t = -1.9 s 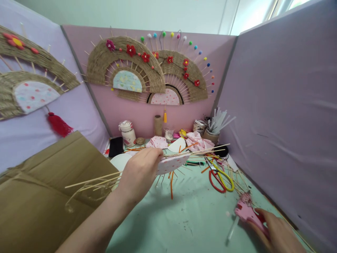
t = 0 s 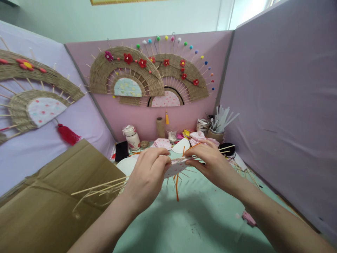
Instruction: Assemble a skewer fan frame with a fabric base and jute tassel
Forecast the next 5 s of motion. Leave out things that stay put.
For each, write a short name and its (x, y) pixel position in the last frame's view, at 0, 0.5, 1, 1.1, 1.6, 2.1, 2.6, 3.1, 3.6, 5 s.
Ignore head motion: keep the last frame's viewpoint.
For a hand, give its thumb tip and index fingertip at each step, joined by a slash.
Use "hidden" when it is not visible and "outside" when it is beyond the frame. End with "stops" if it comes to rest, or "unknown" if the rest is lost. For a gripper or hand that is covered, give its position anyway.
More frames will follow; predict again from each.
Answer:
left hand: (167, 162)/(169, 162) (173, 166)/(174, 166) (160, 165)/(164, 166) (161, 163)/(164, 166) (161, 160)/(161, 166) (156, 166)/(166, 169) (159, 165)/(170, 164) (160, 169)/(171, 163) (163, 166)/(172, 165) (161, 177)/(172, 172)
right hand: (186, 160)/(186, 159) (187, 161)/(187, 159) (186, 162)/(186, 160) (186, 162)/(187, 160) (185, 162)/(187, 161) (186, 161)/(186, 160) (187, 162)/(183, 157) (188, 160)/(180, 161) (188, 161)/(180, 162) (186, 169)/(182, 165)

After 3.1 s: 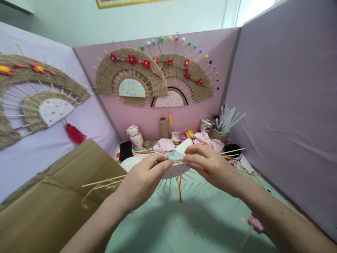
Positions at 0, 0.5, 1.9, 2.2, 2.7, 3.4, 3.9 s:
skewer fan frame with dotted fabric base: (175, 169) (175, 170) (175, 173) (176, 174) (167, 172) stops
left hand: (163, 170)/(173, 163) (166, 167)/(175, 166) (164, 178)/(174, 173) (164, 179)/(173, 174) (153, 174)/(167, 167) (154, 174)/(168, 167) (159, 173)/(166, 172)
right hand: (191, 161)/(183, 162) (191, 161)/(183, 163) (189, 170)/(184, 166) (189, 171)/(185, 169) (181, 165)/(178, 166) (180, 164)/(175, 167) (179, 165)/(173, 168)

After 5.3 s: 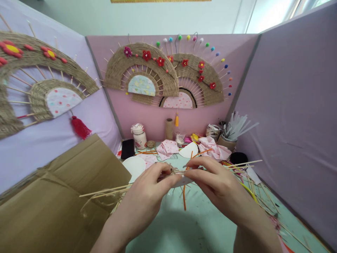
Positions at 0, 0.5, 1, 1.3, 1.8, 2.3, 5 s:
pink hot glue gun: (276, 228) (276, 228) (276, 228) (276, 228) (276, 228) (280, 237) (232, 194)
left hand: (172, 182)/(179, 178) (166, 182)/(181, 176) (163, 181)/(180, 170) (166, 181)/(177, 172) (166, 180)/(173, 176) (166, 181)/(171, 171) (169, 184)/(178, 181)
right hand: (194, 175)/(183, 175) (198, 173)/(191, 174) (196, 174)/(189, 169) (198, 173)/(192, 169) (267, 216)/(261, 205) (279, 250)/(282, 241) (236, 197)/(227, 207)

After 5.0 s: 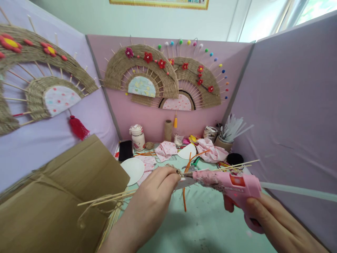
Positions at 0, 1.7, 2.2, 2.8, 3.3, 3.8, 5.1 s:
pink hot glue gun: (238, 191) hidden hidden (273, 223) stops
skewer fan frame with dotted fabric base: (182, 182) (188, 180) (186, 177) (183, 175) (181, 174) (184, 175) (183, 179)
left hand: (173, 184)/(183, 181) (173, 183)/(183, 179) (171, 179)/(179, 177) (169, 176)/(177, 174) (169, 177)/(177, 172) (172, 177)/(180, 173) (176, 179)/(184, 174)

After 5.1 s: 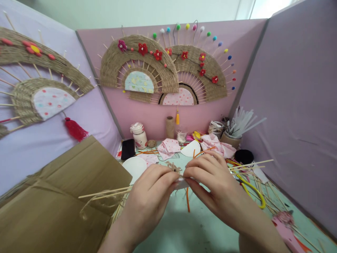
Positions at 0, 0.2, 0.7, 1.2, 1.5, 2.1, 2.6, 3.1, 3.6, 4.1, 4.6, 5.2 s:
skewer fan frame with dotted fabric base: (182, 183) (182, 183) (182, 183) (182, 181) (180, 180) (184, 180) (188, 177) (192, 178) (194, 175) (195, 175) (197, 177) (200, 178)
left hand: (174, 183)/(182, 178) (175, 183)/(183, 175) (175, 183)/(184, 169) (167, 179)/(178, 168) (166, 178)/(177, 168) (170, 179)/(182, 173) (184, 175)/(187, 176) (183, 171)/(187, 177) (183, 169)/(190, 171) (184, 170)/(189, 167) (188, 168)/(188, 174) (193, 166)/(198, 170)
right hand: (188, 177)/(184, 181) (189, 178)/(185, 179) (188, 183)/(180, 179) (196, 181)/(189, 160) (197, 178)/(186, 158) (197, 176)/(187, 158) (198, 174)/(188, 156) (201, 174)/(191, 156) (207, 168)/(198, 150) (205, 169)/(197, 148) (207, 170)/(197, 153) (208, 171)/(198, 153)

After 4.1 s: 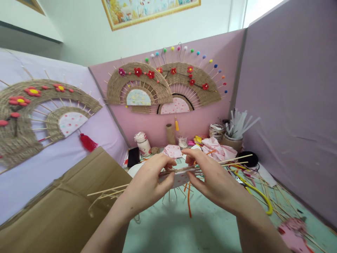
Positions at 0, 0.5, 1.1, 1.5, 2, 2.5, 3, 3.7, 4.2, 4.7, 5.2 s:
skewer fan frame with dotted fabric base: (180, 176) (181, 178) (184, 179) (184, 180) (182, 180) (176, 180) (171, 177) (177, 178) (180, 177) (180, 175) (174, 175)
left hand: (171, 172)/(176, 169) (174, 170)/(175, 176) (179, 168)/(183, 172) (178, 172)/(180, 176) (171, 173)/(177, 175) (159, 174)/(165, 171) (119, 144)/(113, 145) (172, 173)/(181, 159) (174, 173)/(180, 155) (170, 173)/(176, 155) (152, 165)/(159, 155)
right hand: (191, 171)/(180, 152) (192, 172)/(180, 156) (193, 172)/(180, 157) (192, 172)/(180, 158) (192, 174)/(180, 158) (192, 173)/(181, 157) (195, 169)/(184, 153) (193, 170)/(183, 154) (196, 169)/(184, 154) stops

